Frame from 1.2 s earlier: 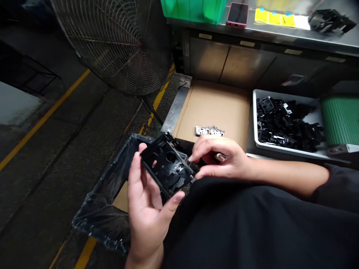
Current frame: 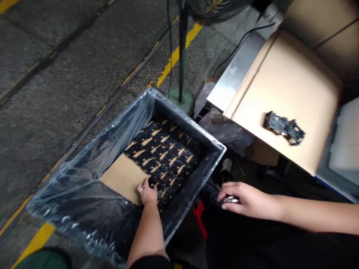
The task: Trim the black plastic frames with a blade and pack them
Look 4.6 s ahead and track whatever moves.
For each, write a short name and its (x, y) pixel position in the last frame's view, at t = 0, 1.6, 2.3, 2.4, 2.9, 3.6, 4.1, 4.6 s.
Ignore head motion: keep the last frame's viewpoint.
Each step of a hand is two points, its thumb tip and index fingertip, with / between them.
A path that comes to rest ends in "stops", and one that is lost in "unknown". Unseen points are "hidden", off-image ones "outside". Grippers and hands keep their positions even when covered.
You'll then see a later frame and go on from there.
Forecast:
black plastic frame: (295, 132) outside outside hidden outside outside outside hidden
trimming blade with a taped handle: (231, 200) outside hidden hidden hidden hidden hidden hidden
right hand: (223, 210)/(218, 205) outside unknown

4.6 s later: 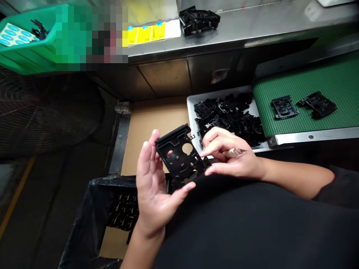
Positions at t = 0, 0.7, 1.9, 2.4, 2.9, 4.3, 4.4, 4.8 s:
black plastic frame: (182, 158) (179, 167) (184, 181) (187, 183) (195, 215) (187, 189) (185, 186) (174, 176)
trimming blade with a taped handle: (233, 152) (237, 158) (241, 169) (250, 173) (268, 203) (255, 178) (253, 174) (242, 164)
left hand: (195, 184)/(148, 144) (199, 202)/(171, 182) (205, 219)/(178, 193) unknown
right hand: (206, 177)/(201, 159) (208, 185)/(202, 166) (213, 200)/(207, 175) (220, 206)/(212, 181) (236, 240)/(223, 205) (223, 211)/(215, 184) (220, 209)/(214, 180) (212, 197)/(205, 172)

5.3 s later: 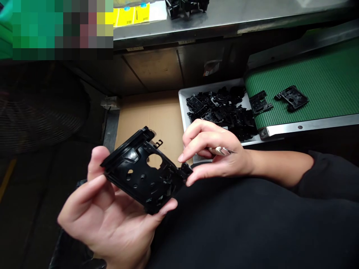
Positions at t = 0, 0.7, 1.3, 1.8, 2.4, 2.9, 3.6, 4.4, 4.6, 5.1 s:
black plastic frame: (146, 171) (146, 178) (122, 195) (69, 235) (28, 268) (101, 254) (128, 253) hidden hidden hidden
black plastic frame: (144, 160) (144, 160) (144, 160) (144, 160) (144, 160) (144, 160) (144, 160) (144, 160) (143, 159) (157, 153)
trimming blade with a taped handle: (222, 151) (221, 155) (188, 159) (147, 189) (69, 248) (108, 238) (126, 234) (126, 210) (141, 196) (177, 140)
left hand: (176, 199)/(105, 176) (179, 203)/(105, 183) (157, 214)/(73, 210) (121, 242)/outside outside/(18, 256) (103, 249)/(102, 246) (130, 251)/(127, 251) (136, 176)/(128, 171) (150, 160)/(134, 156) (161, 166)/(142, 143)
right hand: (190, 188)/(183, 166) (188, 194)/(184, 169) (164, 202)/(155, 180) (116, 239)/(106, 216) outside unknown

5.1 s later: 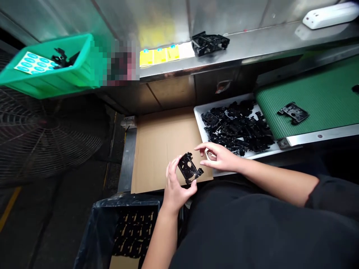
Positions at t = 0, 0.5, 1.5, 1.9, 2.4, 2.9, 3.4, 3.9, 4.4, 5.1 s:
black plastic frame: (190, 168) (234, 178) (252, 168) (239, 163) (237, 165) (234, 169) (232, 169) (233, 176) (241, 179) (243, 179)
trimming blade with a taped handle: (210, 155) (258, 146) (282, 137) (293, 149) (282, 160) (273, 159) (270, 158) (286, 178) (298, 173) (296, 173)
left hand: (193, 181)/(178, 160) (246, 214)/(202, 155) (256, 202)/(217, 145) (259, 194)/(211, 147) (252, 188)/(209, 154) (233, 177)/(222, 160) (228, 177)/(220, 161) (242, 198)/(209, 162) (253, 207)/(234, 182) (265, 212)/(231, 183)
right hand: (201, 166)/(195, 153) (242, 169)/(230, 149) (277, 173)/(250, 141) (278, 179)/(259, 145) (261, 183)/(250, 163) (251, 180)/(246, 167) (248, 179)/(244, 167) (263, 194)/(258, 183) (269, 199)/(264, 180) (268, 198)/(263, 180)

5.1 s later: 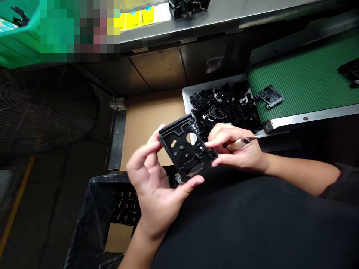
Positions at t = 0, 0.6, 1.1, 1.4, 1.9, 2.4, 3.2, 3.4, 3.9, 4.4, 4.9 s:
black plastic frame: (186, 149) (188, 150) (185, 146) (183, 142) (184, 136) (182, 128) (178, 124) (177, 124) (164, 131) (112, 170) (80, 196)
trimming blade with a taped handle: (240, 143) (241, 142) (240, 138) (238, 134) (238, 126) (235, 120) (231, 117) (230, 117) (220, 124) (171, 157) (133, 186)
left hand: (205, 180)/(163, 148) (207, 182)/(149, 135) (204, 177)/(151, 132) (201, 172)/(151, 128) (202, 165)/(154, 120) (200, 157)/(155, 114) (194, 151)/(150, 109) (194, 151)/(149, 110) (183, 160)/(131, 119) (140, 198)/(65, 158) (106, 226)/(39, 183)
right hand: (211, 168)/(207, 150) (212, 168)/(208, 150) (210, 166)/(206, 145) (210, 162)/(205, 139) (210, 155)/(208, 134) (208, 148)/(206, 128) (205, 143)/(203, 123) (203, 143)/(202, 124) (193, 151)/(190, 131) (142, 188)/(138, 167) (109, 215)/(102, 194)

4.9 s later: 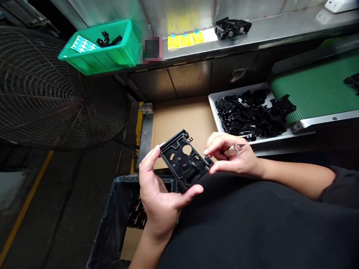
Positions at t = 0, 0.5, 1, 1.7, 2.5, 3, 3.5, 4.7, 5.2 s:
black plastic frame: (185, 161) (168, 179) (159, 194) (170, 176) (165, 162) (165, 151) (164, 148) (165, 152) (171, 154)
trimming blade with a taped handle: (233, 150) (219, 167) (214, 181) (187, 172) (200, 152) (210, 140) (211, 135) (218, 140) (225, 141)
left hand: (201, 187)/(156, 150) (188, 204)/(139, 167) (184, 217)/(125, 186) (183, 191)/(144, 179) (184, 180)/(138, 157) (184, 176)/(136, 141) unknown
right hand: (210, 175)/(207, 158) (195, 197)/(193, 177) (188, 211)/(186, 192) (167, 191)/(165, 152) (177, 175)/(170, 139) (188, 165)/(184, 149) (189, 163)/(184, 146) (193, 165)/(190, 150) (199, 167)/(195, 152)

